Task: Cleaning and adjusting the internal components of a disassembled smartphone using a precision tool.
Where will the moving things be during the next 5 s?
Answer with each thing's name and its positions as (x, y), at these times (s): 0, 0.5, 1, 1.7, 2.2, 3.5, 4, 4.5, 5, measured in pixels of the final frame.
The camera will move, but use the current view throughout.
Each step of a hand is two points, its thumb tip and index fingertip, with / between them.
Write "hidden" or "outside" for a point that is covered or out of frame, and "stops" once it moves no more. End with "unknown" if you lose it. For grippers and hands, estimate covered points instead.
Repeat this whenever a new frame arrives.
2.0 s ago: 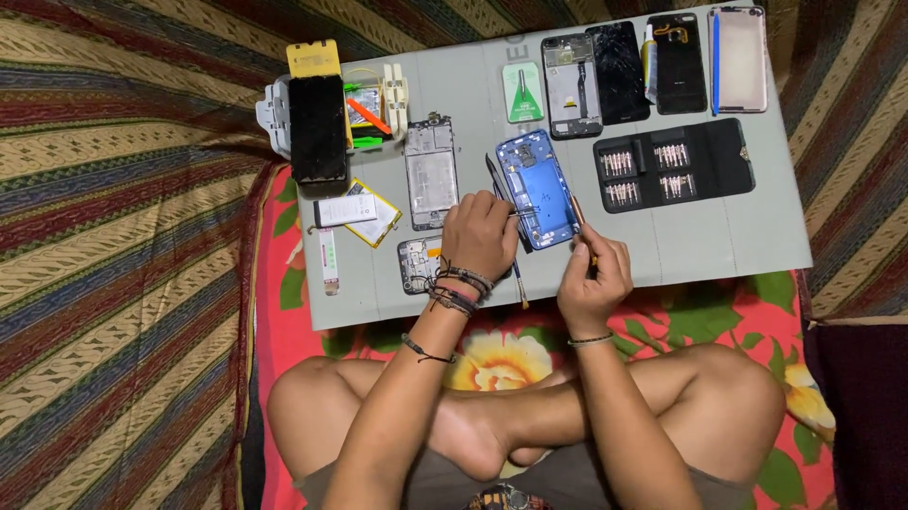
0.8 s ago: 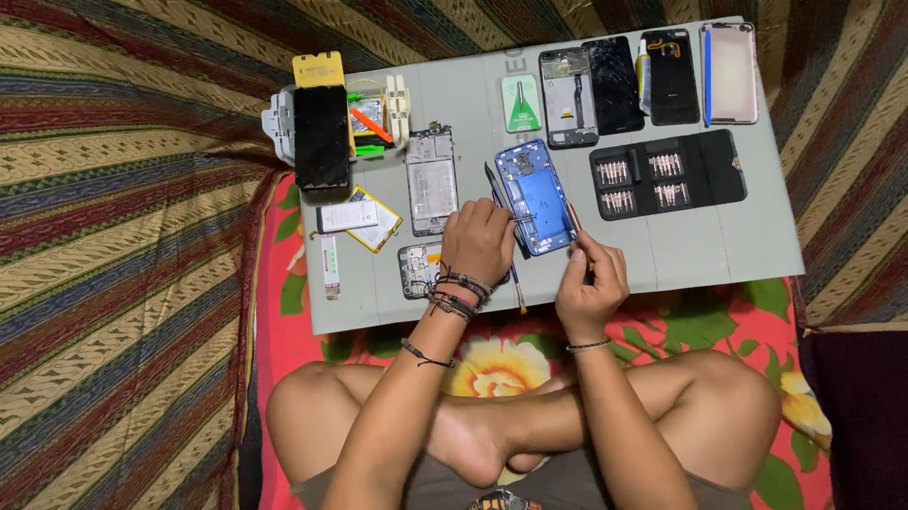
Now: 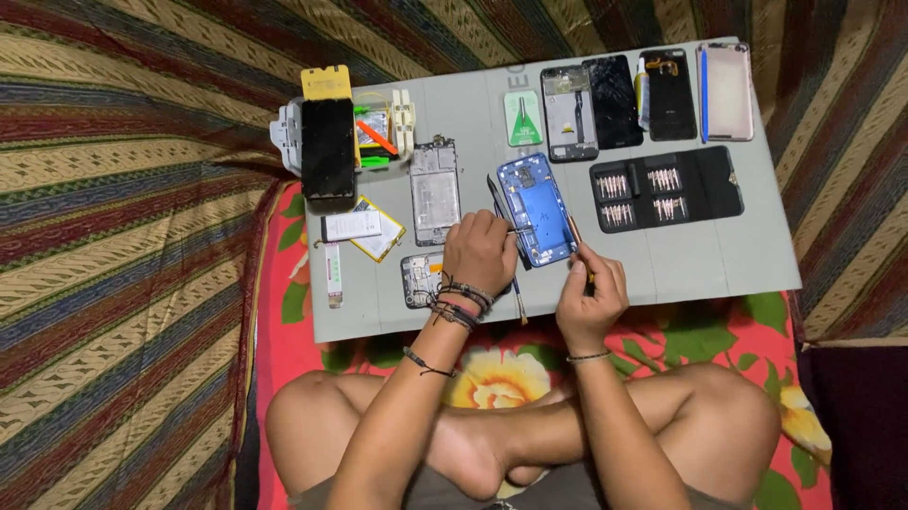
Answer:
right hand: (580, 260)/(579, 243) (579, 261)/(578, 245) (580, 261)/(579, 246) (580, 261)/(579, 245) (580, 262)/(580, 245) (558, 258)/(557, 240) (554, 258)/(558, 238) (580, 248)/(582, 228) (593, 230)/(585, 227)

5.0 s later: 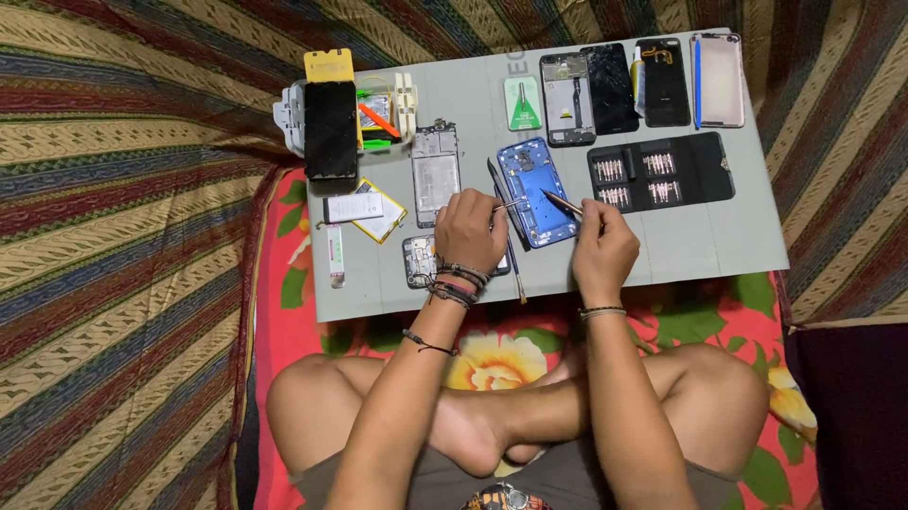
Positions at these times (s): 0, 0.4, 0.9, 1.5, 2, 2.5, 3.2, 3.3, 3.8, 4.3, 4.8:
copper precision screwdriver: (570, 208) (596, 200) (582, 205) (572, 208) stops
curved black tweezers: (492, 213) (490, 211) (493, 212) (456, 211) (418, 268) (439, 295) stops
thin dark-handled brush: (509, 245) (509, 245) (509, 245) (509, 245) (509, 245) (509, 251) (599, 293) (596, 292) (561, 316) (605, 309) (601, 309)
left hand: (502, 209)/(498, 207) (500, 208)/(497, 207) (503, 209)/(499, 207) (464, 201)/(466, 199) (421, 264)/(425, 262) (442, 291)/(445, 290) (447, 293)/(450, 292) stops
right hand: (592, 208)/(584, 206) (599, 212)/(597, 203) (586, 214)/(589, 203) (588, 216)/(596, 199) (510, 281)/(518, 264) (523, 276)/(525, 248) (555, 276)/(563, 271) (548, 273)/(556, 269) (521, 287)/(520, 278) (573, 279)/(575, 271) (568, 280)/(568, 274)

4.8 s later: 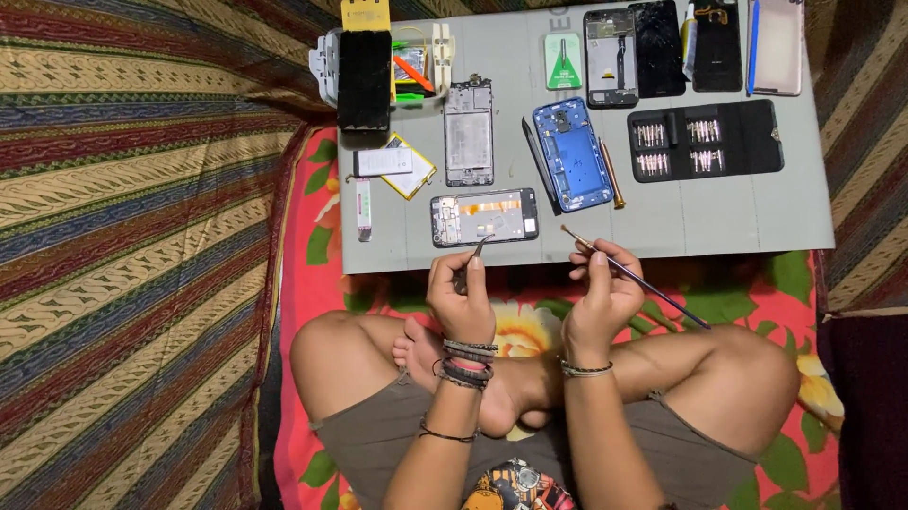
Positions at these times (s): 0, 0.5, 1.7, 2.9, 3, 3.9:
curved black tweezers: (472, 259) (487, 261) stops
thin dark-handled brush: (636, 278) (615, 287) (618, 290) (614, 296) (611, 298) (612, 287)
left hand: (475, 260)/(478, 259) (488, 262)/(493, 262) (496, 263)/(501, 266) stops
right hand: (599, 250)/(599, 245) (569, 261)/(568, 253) (571, 266)/(568, 258) (562, 268)/(559, 261) (560, 273)/(556, 266) (561, 264)/(560, 257)

